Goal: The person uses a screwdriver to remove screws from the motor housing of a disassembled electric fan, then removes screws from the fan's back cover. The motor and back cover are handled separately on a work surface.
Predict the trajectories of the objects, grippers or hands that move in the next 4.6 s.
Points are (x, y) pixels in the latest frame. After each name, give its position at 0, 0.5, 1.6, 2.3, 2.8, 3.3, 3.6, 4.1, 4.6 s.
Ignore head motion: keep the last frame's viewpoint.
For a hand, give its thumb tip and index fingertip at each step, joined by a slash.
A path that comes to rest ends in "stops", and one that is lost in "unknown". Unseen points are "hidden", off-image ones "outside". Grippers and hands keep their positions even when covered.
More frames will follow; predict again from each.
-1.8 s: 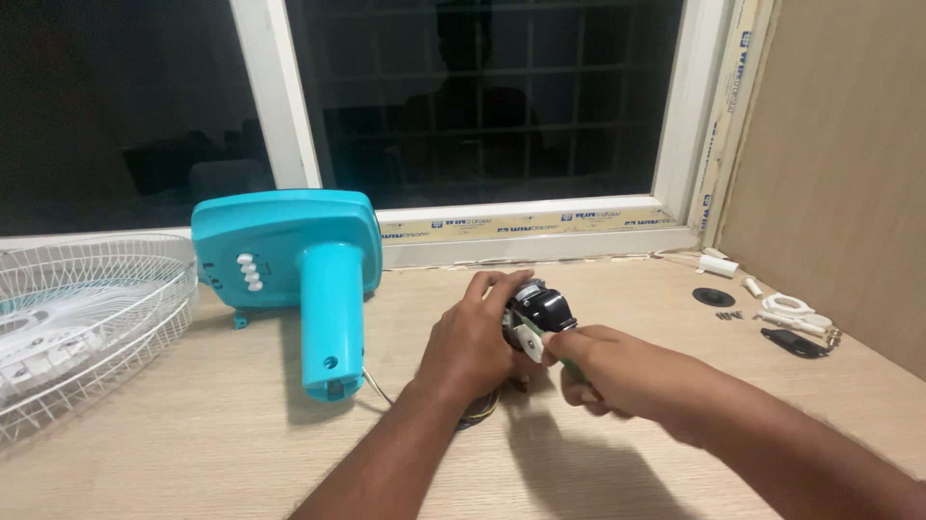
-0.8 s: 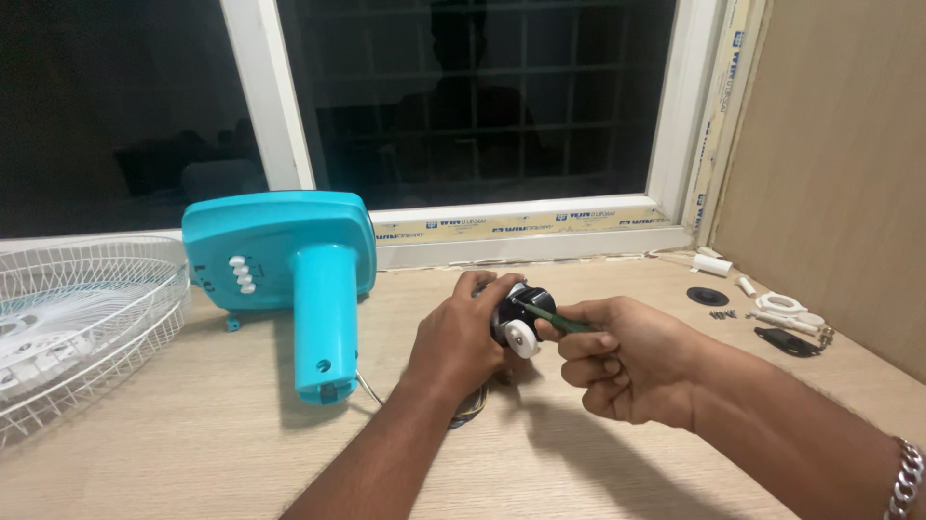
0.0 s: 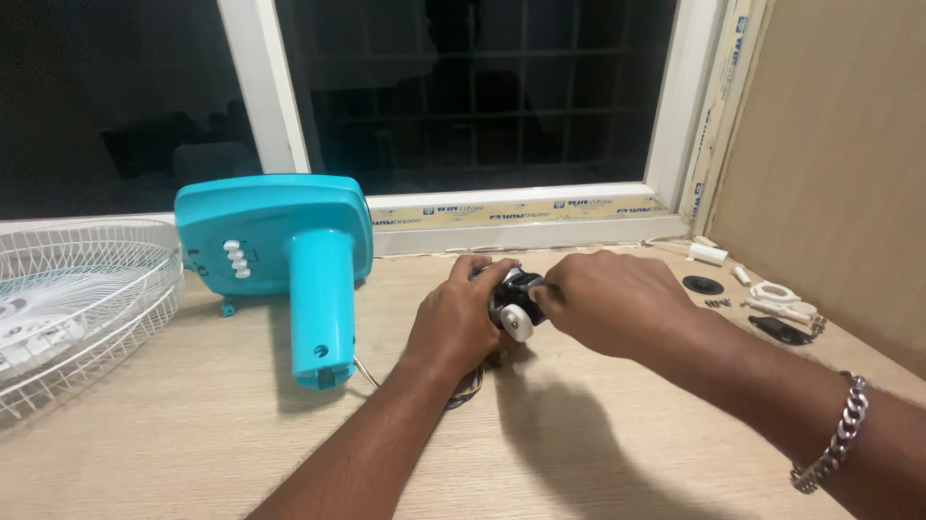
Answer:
green-handled screwdriver: (532, 293) (529, 277) (518, 284) (517, 302) (527, 304) (511, 294) (502, 302) (504, 307) (513, 293)
left hand: (502, 341)/(511, 266) (517, 344)/(506, 266) (528, 347)/(509, 264) (520, 364)/(513, 274) (523, 368)/(523, 276) (521, 351)/(505, 264) stops
right hand: (543, 296)/(561, 312) (537, 281)/(557, 275) (520, 305)/(521, 275) (542, 320)/(533, 301) (536, 346)/(537, 320) (540, 331)/(531, 300) (534, 329)/(526, 306) (528, 338)/(517, 312) (540, 326)/(522, 298)

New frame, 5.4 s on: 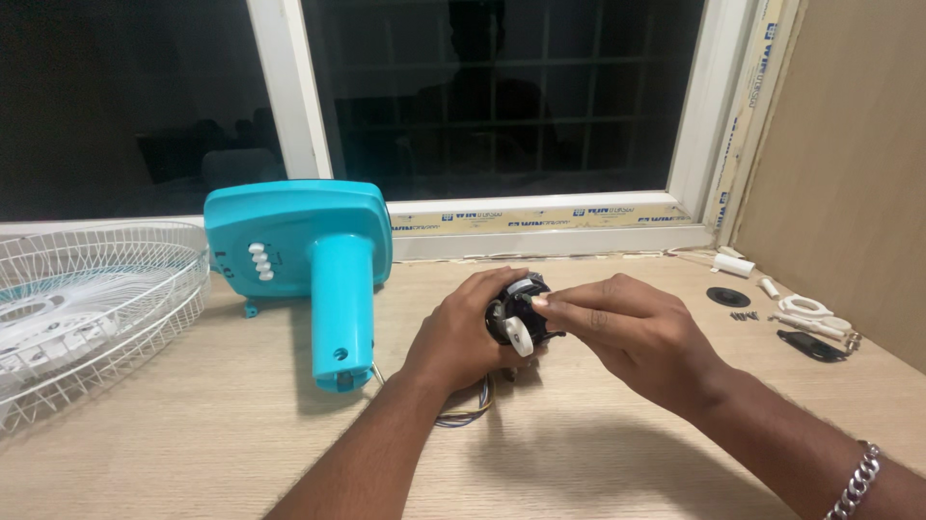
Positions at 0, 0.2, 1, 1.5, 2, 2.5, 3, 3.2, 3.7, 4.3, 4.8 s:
green-handled screwdriver: (531, 300) (531, 302) (532, 301) (531, 303) (540, 294) (550, 306) (549, 316) stops
right hand: (560, 334)/(541, 309) (558, 334)/(541, 308) (558, 333)/(543, 311) (558, 336)/(543, 317) (561, 337)/(547, 313) (566, 328)/(559, 299) (560, 342)/(550, 313) (562, 341)/(549, 316) (560, 343)/(547, 315) (560, 337)/(552, 310) (563, 337)/(555, 311)

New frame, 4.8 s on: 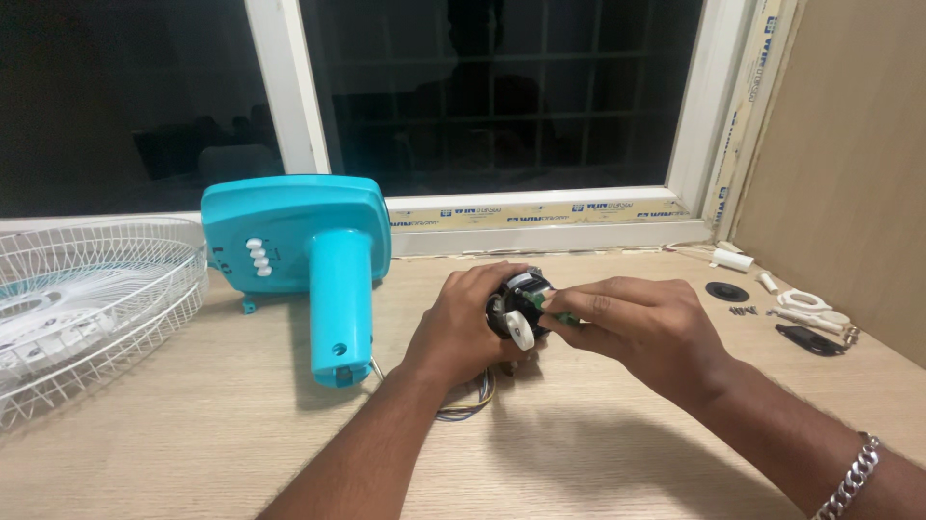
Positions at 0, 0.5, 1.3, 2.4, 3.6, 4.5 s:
green-handled screwdriver: (551, 309) (547, 305) (539, 292) (534, 293) (533, 302) (539, 303)
right hand: (562, 331)/(554, 305) (560, 333)/(546, 295) (561, 331)/(542, 305) (545, 318)/(535, 286) (540, 343)/(533, 327) (531, 346)/(520, 329)

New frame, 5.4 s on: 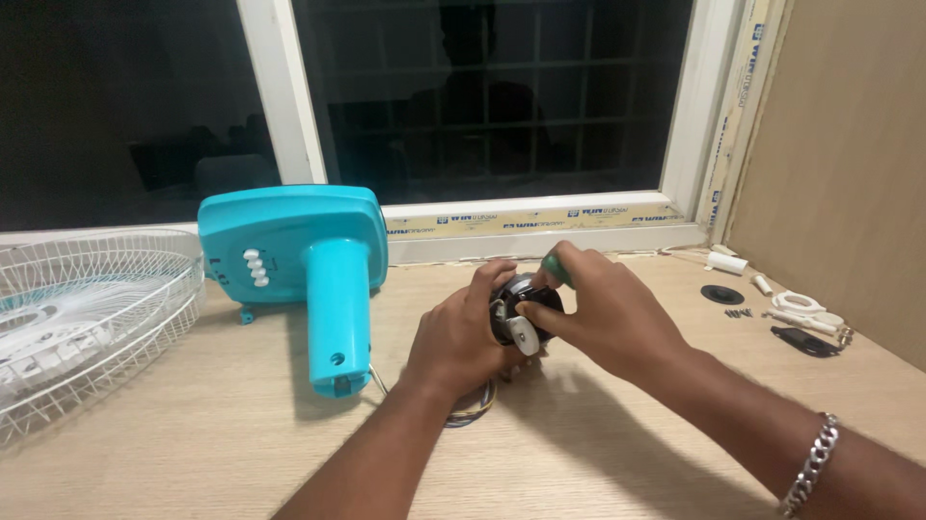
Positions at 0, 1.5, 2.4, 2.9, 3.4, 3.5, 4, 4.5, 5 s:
green-handled screwdriver: (556, 270) (539, 288) (626, 278) (646, 297) (652, 306) (660, 300) (732, 270) (722, 285) (697, 258)
fan motor assembly: (521, 312) (539, 327) (540, 328) (538, 327) (541, 334) (542, 333) (536, 322) stops
small motor screw: hidden hidden (566, 279) (595, 280) (593, 297) (596, 295) hidden hidden hidden
left hand: (538, 354)/(511, 266) (539, 364)/(520, 291) (523, 368)/(547, 288) (572, 333)/(549, 283) (583, 310)/(585, 300) (589, 312)/(584, 299) (543, 305)/(545, 290) (539, 306)/(538, 285) (501, 308)/(488, 267)
right hand: (525, 307)/(549, 281) (540, 316)/(548, 316) (573, 270)/(590, 279) (604, 269)/(618, 271) (598, 295)/(631, 290) (604, 294)/(639, 285) (705, 293)/(740, 297) (718, 308)/(727, 303) (660, 284)/(676, 281)

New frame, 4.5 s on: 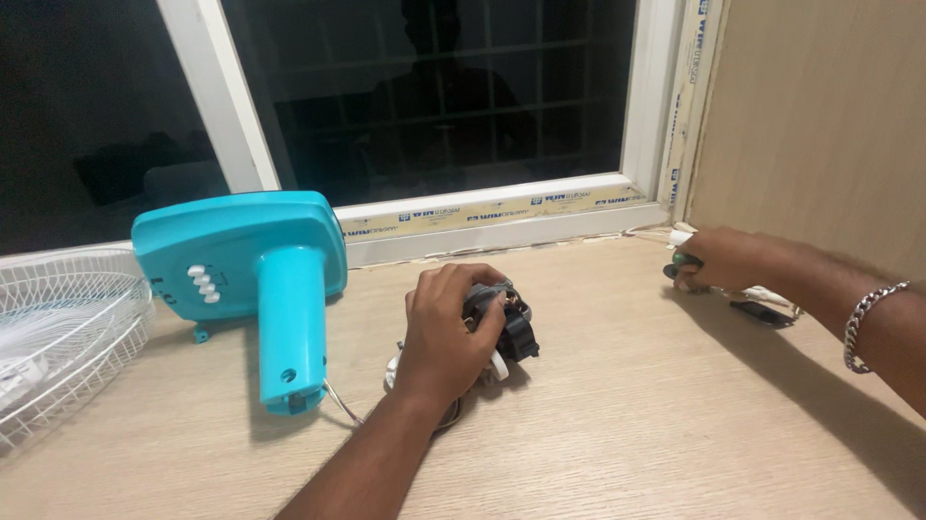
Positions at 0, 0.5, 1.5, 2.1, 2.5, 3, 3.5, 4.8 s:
green-handled screwdriver: (684, 264) (657, 241) (564, 313) (567, 310) (578, 296) (580, 267) (603, 262) (598, 232)
fan motor assembly: (498, 321) (496, 320) (501, 317) (509, 306) (525, 292) (541, 269) (563, 254) (545, 255)
teal fan base with black cover: (253, 273) (253, 273) (253, 273) (253, 273) (253, 273) (253, 278) (283, 293) (278, 304)
left hand: (500, 304)/(498, 283) (463, 309)/(448, 268) (443, 338)/(431, 330) (439, 325)/(429, 292) (321, 261)/(303, 243) (322, 288)/(311, 306) (405, 279)/(389, 280) (233, 360)/(174, 310)
right hand: (683, 288)/(691, 282) (623, 270)/(639, 264) (521, 330)/(556, 333) (532, 326)/(565, 335) (544, 307)/(569, 325) (553, 280)/(580, 296) (577, 268)/(605, 284) (548, 249)/(565, 248)

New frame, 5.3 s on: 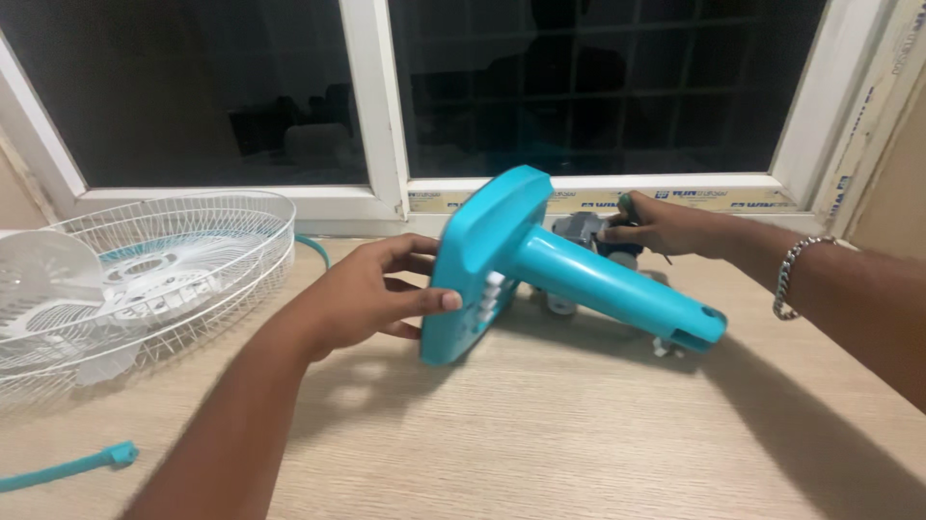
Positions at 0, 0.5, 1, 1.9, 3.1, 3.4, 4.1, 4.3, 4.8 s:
green-handled screwdriver: (635, 218) (668, 256) (721, 234) (844, 184) (752, 150) (738, 157) (719, 160) (667, 201) (653, 227)
fan motor assembly: (593, 238) (608, 233) (594, 233) (573, 232) (520, 249) stops
teal fan base with black cover: (511, 267) (544, 263) (697, 298) (777, 287) (683, 266) (671, 268) (687, 272) (703, 270) (694, 258)
left hand: (461, 304)/(443, 252) (502, 240)/(488, 196) (593, 263)/(580, 183) (598, 252)/(572, 193) (537, 262)/(489, 218) (536, 253)/(488, 223) (600, 236)/(569, 196) (606, 241)/(576, 200) (601, 216)/(570, 189)
right hand: (608, 232)/(619, 220) (672, 336)/(672, 265) (720, 259)/(709, 241) (792, 247)/(814, 209) (713, 204)/(744, 188) (698, 208)/(686, 183) (723, 149)/(683, 152) (683, 191)/(651, 194) (633, 237)/(664, 225)

